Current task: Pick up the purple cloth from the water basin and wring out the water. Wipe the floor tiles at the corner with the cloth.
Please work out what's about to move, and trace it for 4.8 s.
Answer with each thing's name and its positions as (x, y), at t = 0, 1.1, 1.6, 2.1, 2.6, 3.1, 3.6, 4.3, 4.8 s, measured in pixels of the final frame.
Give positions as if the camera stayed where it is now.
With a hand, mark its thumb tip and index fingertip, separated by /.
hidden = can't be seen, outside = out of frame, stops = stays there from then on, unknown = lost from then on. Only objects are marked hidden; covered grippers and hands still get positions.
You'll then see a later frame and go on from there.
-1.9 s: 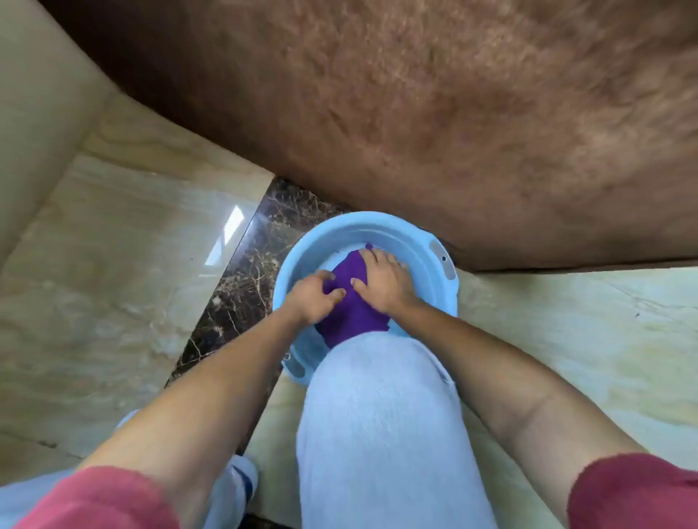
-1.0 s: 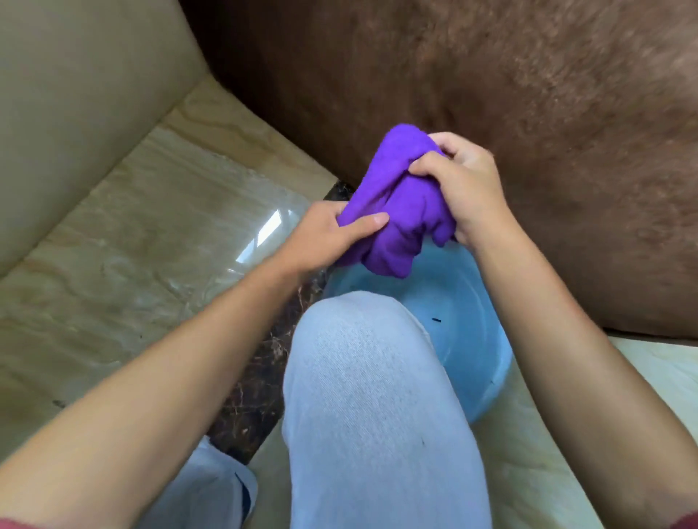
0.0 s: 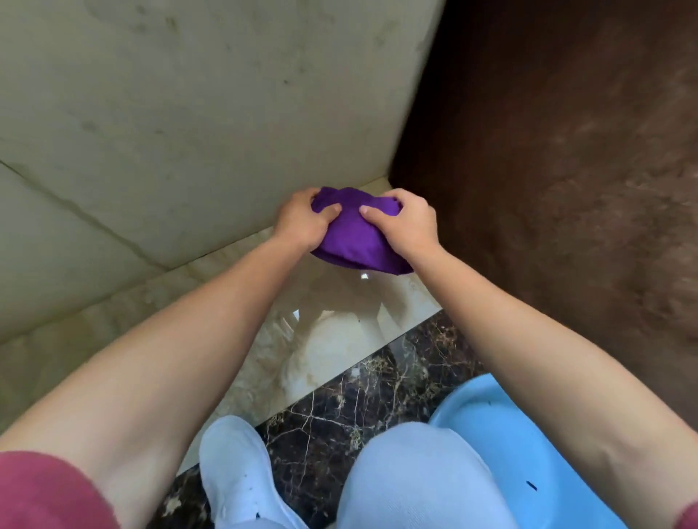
purple cloth: (358, 231) (363, 201) (311, 228) (276, 243) (347, 214) (257, 254) (173, 292) (193, 279) (39, 347)
left hand: (340, 206)/(329, 199) (266, 298)/(238, 270) (243, 327)/(203, 298) (248, 328)/(209, 294) (215, 376)/(174, 337) (170, 431)/(126, 382) (148, 459)/(94, 413) (133, 521)/(64, 479) outside/(63, 491)
right hand: (360, 206)/(375, 202) (353, 214)/(365, 190) (297, 246)/(305, 219) (262, 263)/(270, 238) (323, 226)/(339, 203) (238, 267)/(248, 237) (146, 315)/(158, 284) (161, 296)/(180, 267) (4, 387)/(6, 352)

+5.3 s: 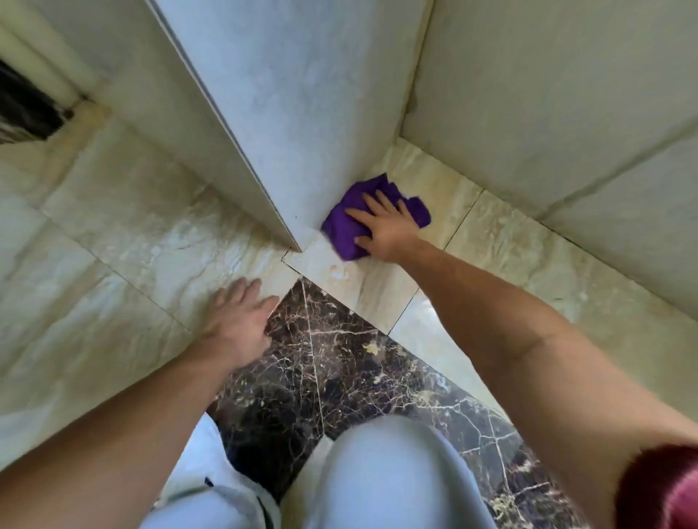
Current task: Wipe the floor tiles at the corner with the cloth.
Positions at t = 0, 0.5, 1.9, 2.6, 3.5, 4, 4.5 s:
purple cloth: (371, 216) (362, 229) (283, 264) (264, 270) (162, 204) (183, 216) (192, 222)
left hand: (272, 336)/(277, 287) (274, 340)/(267, 286) (176, 337)/(172, 292) (156, 306)/(144, 258) (110, 290)/(113, 230) (107, 271)/(106, 227) (71, 250)/(50, 192)
right hand: (357, 239)/(351, 206) (335, 252)/(343, 222) (250, 294)/(259, 264) (254, 282)/(252, 256) (161, 232)/(159, 196) (191, 239)/(181, 207) (196, 244)/(187, 209)

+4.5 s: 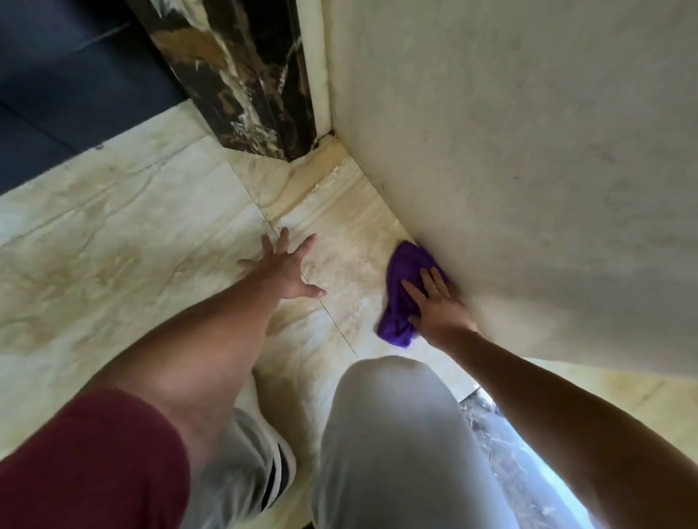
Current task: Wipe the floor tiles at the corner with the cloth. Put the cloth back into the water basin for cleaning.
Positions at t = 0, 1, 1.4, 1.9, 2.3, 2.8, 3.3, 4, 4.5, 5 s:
purple cloth: (410, 292) (315, 167) (350, 212) (314, 174) (243, 178) (297, 187) (300, 183) (369, 228) (344, 204) (478, 367)
left hand: (326, 298)/(314, 233) (316, 272)/(283, 226) (312, 280)/(277, 227) (296, 275)/(262, 233) (281, 278)/(252, 245) (279, 276)/(252, 244) (279, 279)/(254, 245) (282, 281)/(256, 244) (342, 155)/(332, 175) (495, 353)/(498, 343)
right hand: (409, 314)/(408, 277) (313, 181)/(317, 150) (351, 235)/(355, 202) (316, 194)/(317, 164) (248, 195)/(232, 168) (311, 203)/(297, 184) (306, 198)/(298, 177) (375, 246)/(372, 225) (361, 222)/(343, 191) (495, 414)/(480, 377)

